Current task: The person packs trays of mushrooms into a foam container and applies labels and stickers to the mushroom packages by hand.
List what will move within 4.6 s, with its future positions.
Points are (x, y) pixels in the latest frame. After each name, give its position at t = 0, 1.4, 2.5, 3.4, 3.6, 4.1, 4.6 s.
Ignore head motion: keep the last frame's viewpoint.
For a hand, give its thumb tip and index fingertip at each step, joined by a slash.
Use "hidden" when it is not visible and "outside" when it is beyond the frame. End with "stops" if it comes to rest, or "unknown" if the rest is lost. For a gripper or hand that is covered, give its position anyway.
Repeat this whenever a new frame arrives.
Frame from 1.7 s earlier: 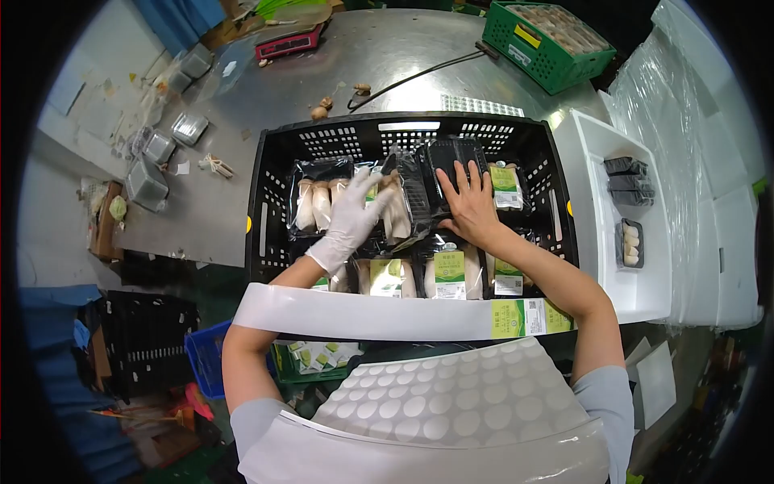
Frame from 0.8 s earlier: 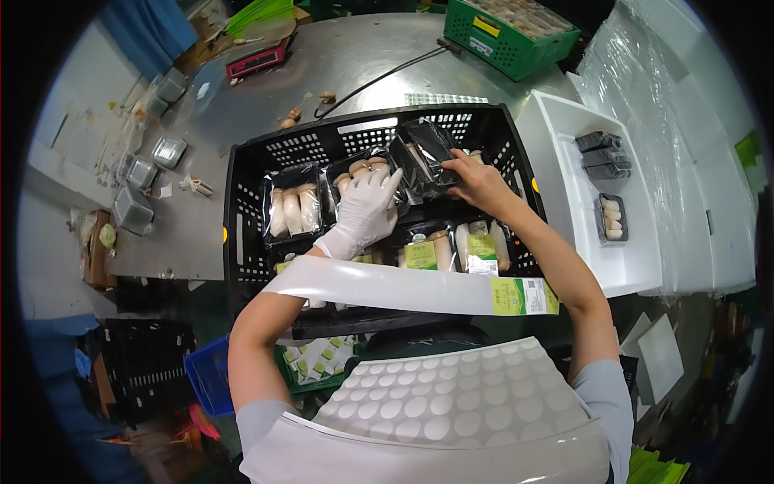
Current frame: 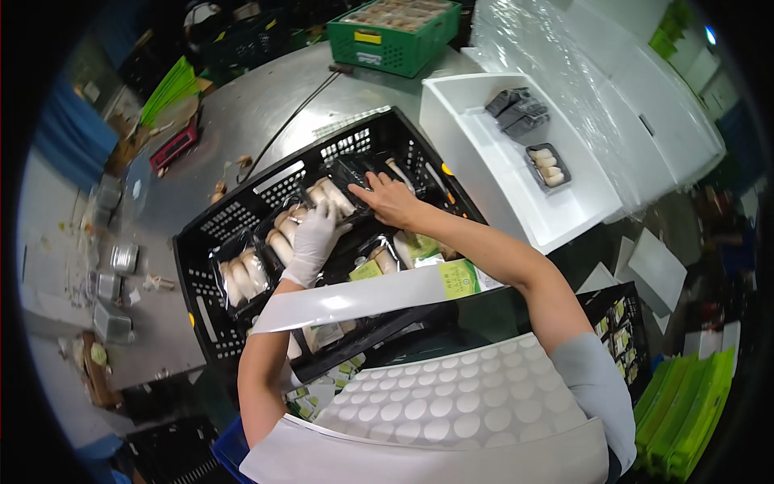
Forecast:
wrapped black mushroom tray: (358, 179) (394, 186) stops
wrapped tray of four mushrooms: (548, 166) (531, 153) (431, 249) stops
wrapped black mushroom tray: (527, 125) (527, 125) (515, 125) (318, 234) (291, 282) (324, 295) (288, 316)
wrapped black mushroom tray: (518, 114) (518, 114) (512, 111) (357, 218) (330, 260) (371, 279) (366, 279)
strip of green and white labels: (381, 294) (431, 307) (353, 360) (377, 359) (345, 381) (304, 395) (275, 412)
left hand: (346, 228)/(332, 207) (383, 217)/(371, 193) (372, 254)/(350, 241) (326, 254)/(334, 234) (307, 278)/(274, 250) (319, 295)/(290, 274) (262, 317)/(272, 311)
right hand: (376, 206)/(352, 185) (543, 152)/(551, 161) (532, 134)/(510, 108) (401, 291)/(389, 250) (368, 307)/(374, 297) (370, 298)/(375, 268) (385, 268)/(387, 259)

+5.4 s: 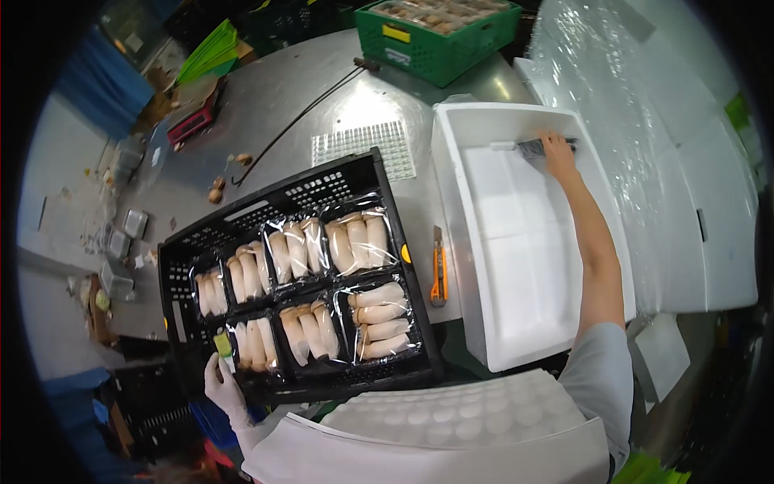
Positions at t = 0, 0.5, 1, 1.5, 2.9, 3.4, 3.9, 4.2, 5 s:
wrapped black mushroom tray: (542, 150) (492, 166) (184, 366) (209, 358) hidden hidden hidden hidden hidden
white foam box: (532, 236) (532, 236) (532, 236) (532, 236) hidden (699, 372) stops
white foam box of black trays: hidden hidden hidden hidden (699, 229) (699, 229) (699, 229) (699, 229) (689, 242)
white foam lid: hidden hidden hidden hidden hidden (756, 225) (756, 225) (756, 225) (730, 211)
strip of green and white labels: (252, 426) (274, 431) (243, 450) hidden hidden hidden (594, 310) (622, 237) (611, 213)
left hand: (219, 361)/(214, 355) (232, 355)/(224, 351) (190, 392)/(176, 382) (212, 387)/(205, 379) (493, 347)/(499, 333) (546, 312)/(550, 298) (662, 228)/(658, 206) (689, 162)/(669, 139) (664, 105)/(654, 106)
right hand: (550, 154)/(541, 133) (500, 163)/(503, 133) (188, 398)/(172, 366) (287, 376)/(281, 358) unknown

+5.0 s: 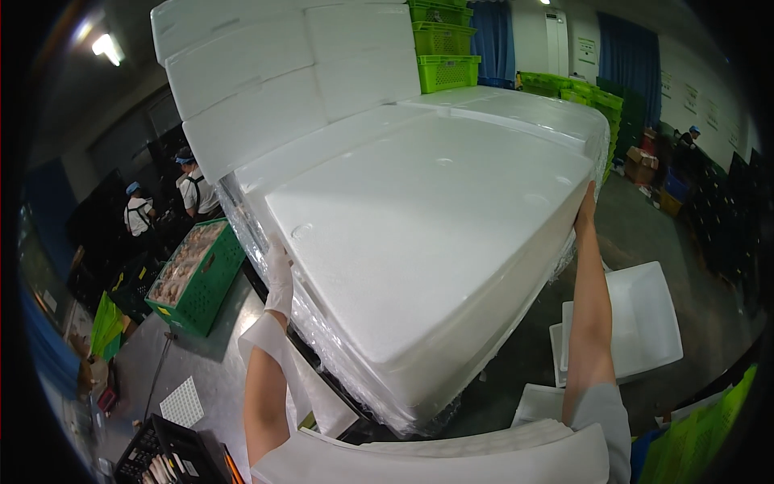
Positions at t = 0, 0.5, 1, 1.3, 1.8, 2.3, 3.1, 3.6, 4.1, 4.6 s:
white foam box of black trays: (429, 302) (443, 361) (437, 331) (415, 396) (328, 475) (288, 447) (286, 447) (289, 420) (282, 422) (273, 430)
white foam lid: (423, 218) (427, 268) (402, 253) (375, 330) (293, 454) (257, 404) (260, 414) (264, 414) (243, 421) (252, 435)
orange utility knife: (232, 466) (232, 466) (232, 466) (232, 466) (232, 466) (232, 466) (230, 470) (242, 468) (207, 459) (259, 443)
strip of green and white labels: (296, 375) (314, 452) (291, 456) outside outside outside outside outside outside outside
left hand: (270, 237)/(288, 235) (265, 276)/(280, 272) (270, 336)/(282, 325) (249, 387)/(265, 368) (198, 448)/(214, 429) (192, 422)/(201, 412) outside (243, 482)/(236, 476) (210, 479)/(199, 467) (257, 477)/(235, 459)
right hand: (594, 179)/(577, 180) (646, 292)/(634, 279) (630, 278)/(617, 270) (645, 334)/(632, 319) (570, 477)/(562, 445) (343, 472)/(321, 459) (415, 444)/(415, 443) (359, 389)/(357, 388) (319, 386)/(313, 385) (242, 464)/(248, 449)

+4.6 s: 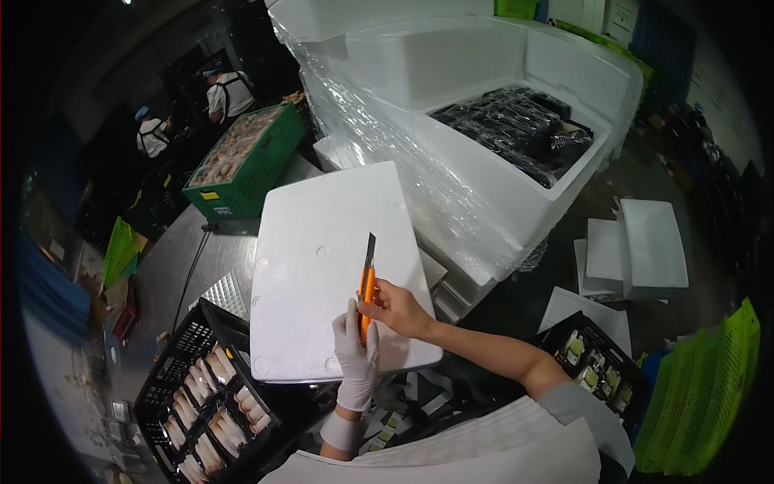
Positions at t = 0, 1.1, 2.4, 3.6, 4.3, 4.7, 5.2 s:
orange utility knife: (368, 288) (400, 225) (489, 342) (402, 443) (300, 320) (301, 283) (337, 355)
strip of green and white labels: (345, 432) (329, 441) (323, 442) outside outside outside outside
left hand: (372, 326)/(350, 302) (279, 351)/(252, 362) (282, 350)/(260, 356) (288, 452)/(293, 441) (206, 483)/(199, 477) (216, 473)/(209, 466) (214, 470)/(210, 464)
right hand: (361, 306)/(361, 292) (403, 208)/(400, 217) (482, 337)/(475, 339) (390, 429)/(391, 429) (270, 325)/(286, 326) (280, 293)/(294, 291) (318, 368)/(335, 362)

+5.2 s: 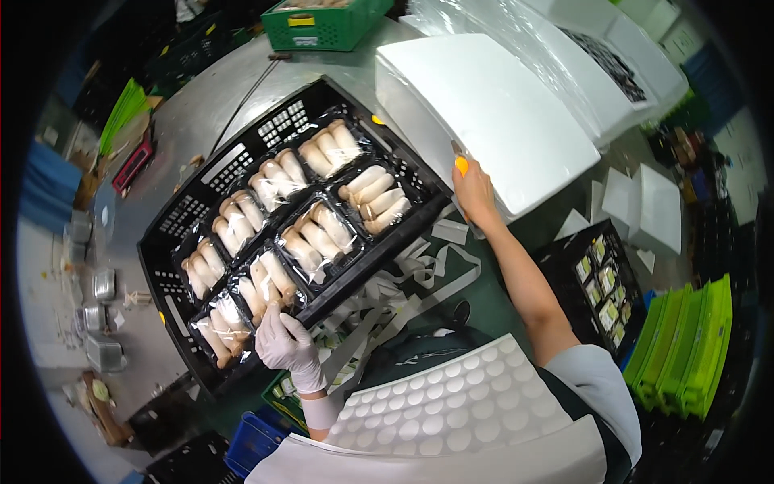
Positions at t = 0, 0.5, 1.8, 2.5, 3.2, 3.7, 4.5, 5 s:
white foam lid: (493, 115) (493, 115) outside (273, 5) (676, 139) (635, 188) stops
orange utility knife: (462, 166) (542, 278) (593, 140) (590, 110) (635, 239) (641, 196) (424, 141) hidden
strip of green and white labels: (319, 411) (340, 375) (382, 211) (372, 274) (596, 148) (547, 249) (426, 400) (381, 445)
left hand: (281, 314)/(274, 304) (411, 265)/(412, 242) outside unknown
right hand: (455, 168)/(468, 168) (535, 273)/(545, 270) (591, 142)/(586, 139) (580, 107)/(575, 100) (643, 227)/(638, 225) (642, 183)/(639, 183) (417, 143)/(416, 131) (428, 150)/(425, 145)

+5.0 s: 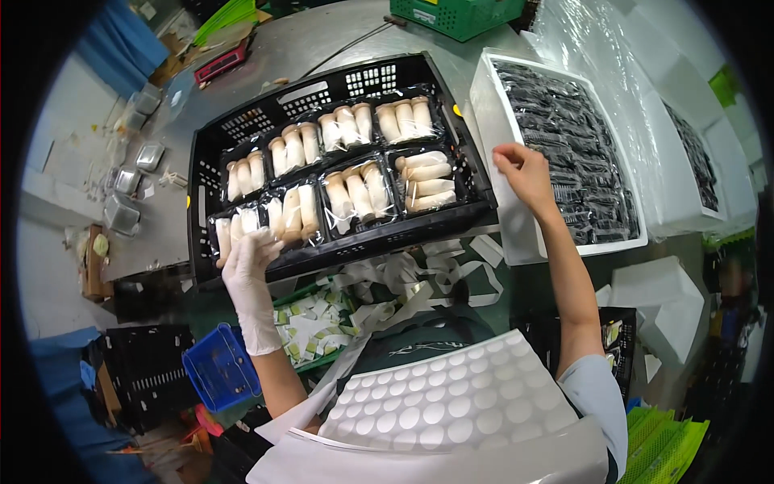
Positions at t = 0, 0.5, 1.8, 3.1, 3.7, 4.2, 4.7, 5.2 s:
strip of green and white labels: (317, 397) (325, 373) (331, 318) (277, 291) (227, 276) (259, 270) (262, 257) (293, 242)
green and white product label: hidden hidden hidden (241, 145) (244, 171) (233, 174) stops
green and white product label: hidden hidden hidden (254, 267) (213, 268) (252, 212) (299, 145) (269, 148)
green and white product label: hidden hidden hidden hidden hidden (254, 263) (260, 250) (292, 195)
left hand: (248, 235)/(266, 230) (396, 142)/(408, 147) (314, 319)/(298, 315) (273, 285)/(272, 277) (222, 271)/(216, 255) (261, 251)/(250, 245) (258, 255)/(251, 237) (301, 223)/(286, 218)
right hand: (495, 158)/(495, 152) (384, 329)/(363, 296) (373, 332)/(367, 318) (237, 145)/(250, 136) (246, 167)/(243, 145) (260, 188)/(269, 191) (304, 150)/(312, 125) (302, 170)/(310, 168)

